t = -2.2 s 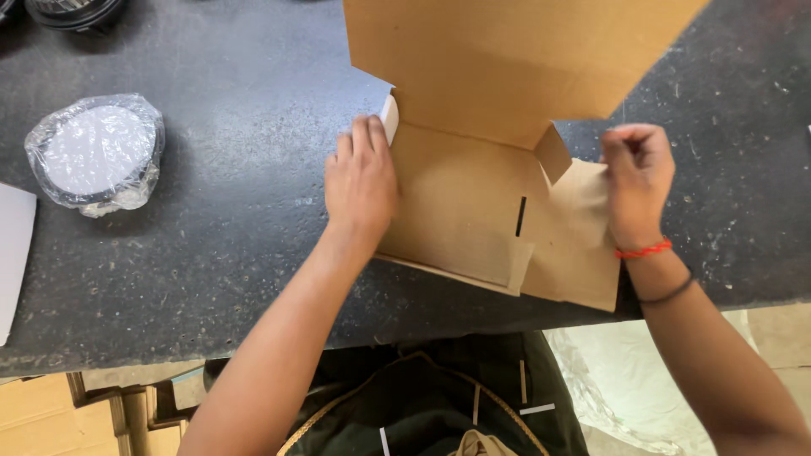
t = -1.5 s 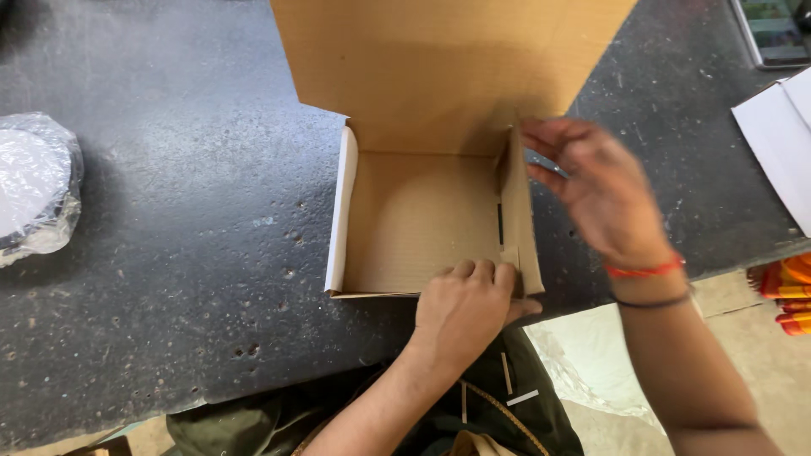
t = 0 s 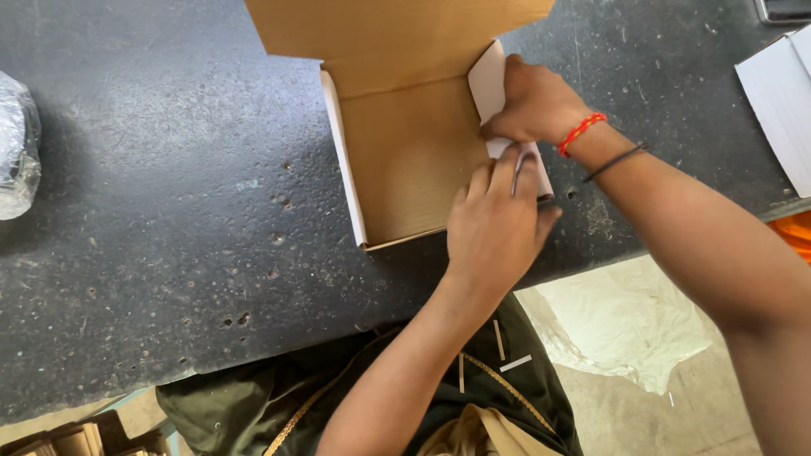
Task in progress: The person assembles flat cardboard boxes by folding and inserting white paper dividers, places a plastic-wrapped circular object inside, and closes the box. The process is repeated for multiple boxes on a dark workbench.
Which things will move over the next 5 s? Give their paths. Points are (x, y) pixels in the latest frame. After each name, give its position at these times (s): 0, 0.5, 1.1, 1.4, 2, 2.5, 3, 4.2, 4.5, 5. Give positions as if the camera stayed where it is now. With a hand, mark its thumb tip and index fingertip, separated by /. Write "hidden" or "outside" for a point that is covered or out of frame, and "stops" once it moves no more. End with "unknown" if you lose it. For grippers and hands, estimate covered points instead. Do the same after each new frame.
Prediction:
white cardboard box with brown interior: (424, 133) (430, 123) (414, 103) (414, 103) (414, 103) (411, 99) (421, 120) (421, 115) stops
plastic-wrapped round black device: (15, 146) (15, 146) (15, 146) outside (133, 79) (414, 111) stops
left hand: (558, 211)/(529, 154) (341, 161)/(300, 139) (254, 136)/(193, 101) (27, 134)/outside (80, 105)/(52, 77) (293, 40)/(274, 57) (333, 108)/(322, 76) (285, 80)/(262, 62) (272, 82)/(205, 34) (299, 75)/(217, 34)
right hand: (481, 131)/(512, 80) (491, 121)/(504, 56) (523, 89)/(507, 89) (512, 105)/(502, 110) (501, 111)/(491, 118) (465, 42)/(461, 25) (476, 98)/(470, 69) (492, 64)/(511, 26) (523, 48)/outside (533, 42)/(568, 21)

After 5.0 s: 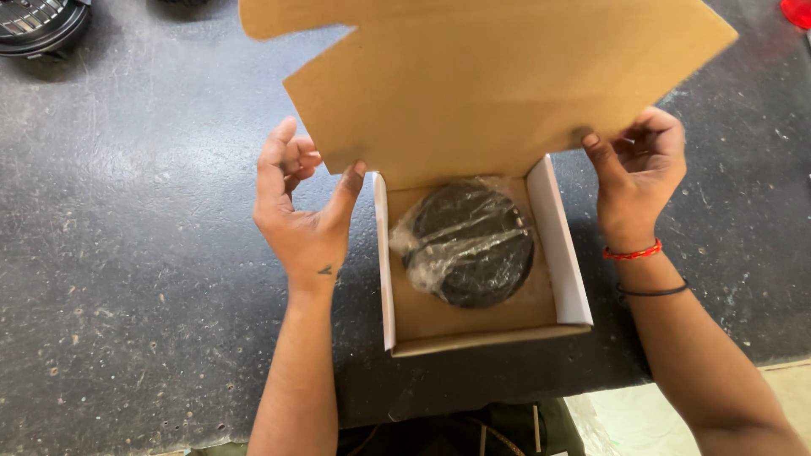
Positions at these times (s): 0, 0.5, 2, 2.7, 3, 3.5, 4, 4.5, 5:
white cardboard box with brown interior: (475, 203) (477, 220) (503, 290) (484, 289) (483, 291) (481, 279) (480, 293) (485, 298) (474, 294)
left hand: (362, 164)/(296, 130) (377, 172)/(356, 159) (401, 216)/(380, 219) (408, 310)/(396, 250) (443, 369)/(424, 236) (458, 357)/(459, 288) (409, 400)/(412, 336) (407, 393)/(368, 351) (331, 338)/(305, 354)
right hand: (587, 136)/(625, 121) (571, 150)/(600, 141) (568, 200)/(551, 198) (566, 307)/(531, 217) (556, 336)/(516, 238) (505, 388)/(475, 294) (563, 397)/(551, 324) (587, 388)/(592, 336) (638, 335)/(642, 330)

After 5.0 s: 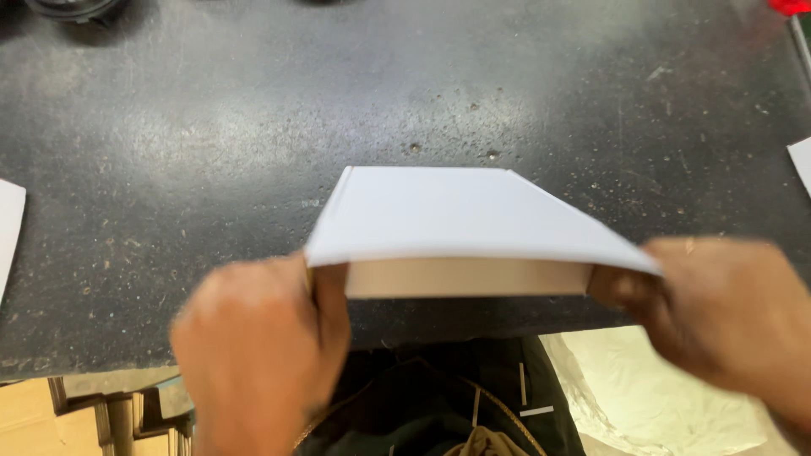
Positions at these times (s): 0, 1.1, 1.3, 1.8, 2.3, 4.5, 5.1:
white cardboard box with brown interior: (463, 234) (410, 107) (380, 129) (378, 51) (368, 36) (401, 149) (412, 119)
left hand: (332, 254)/(309, 275) (358, 108)/(311, 44) (407, 179)/(317, 93) (389, 66)/(327, 40) (312, 26)/(322, 77) (409, 194)/(349, 143) (407, 187)/(358, 146)
right hand: (616, 283)/(622, 283) (568, 116)/(607, 148) (550, 107)/(570, 86) (569, 1)/(528, 16) outside/(551, 51) outside (270, 177)/(348, 131)

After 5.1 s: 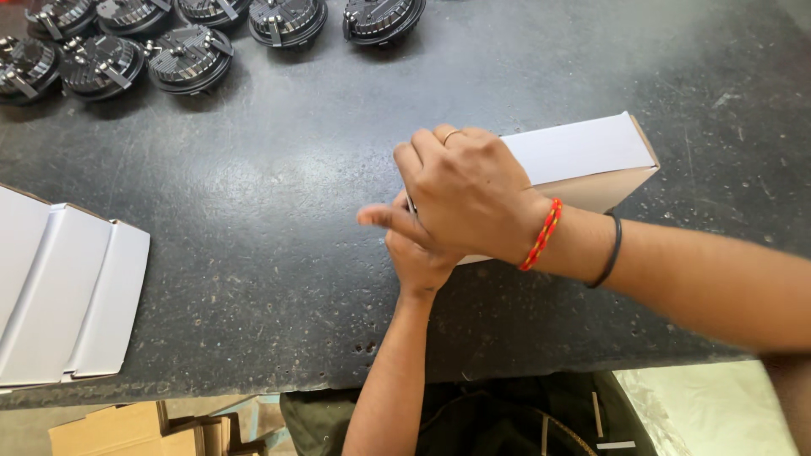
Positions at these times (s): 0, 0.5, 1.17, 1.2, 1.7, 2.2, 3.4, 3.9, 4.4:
white cardboard box with brown interior: (545, 184) (540, 177) (515, 181) (514, 179) (520, 180) outside outside outside hidden
left hand: (477, 223)/(429, 186) (476, 224)/(426, 194) (503, 221)/(395, 155) (510, 226)/(420, 146) (542, 210)/(488, 137) (151, 220)/outside outside (505, 398)/(553, 349) (653, 409)/(747, 363)
right hand: (366, 221)/(430, 176) (414, 230)/(432, 152) (531, 145)/(548, 115) (528, 154)/(545, 117) (538, 127)/(538, 125) (585, 153)/(578, 153) (590, 171)/(587, 177) (599, 172)/(596, 180) (594, 177)/(591, 181)

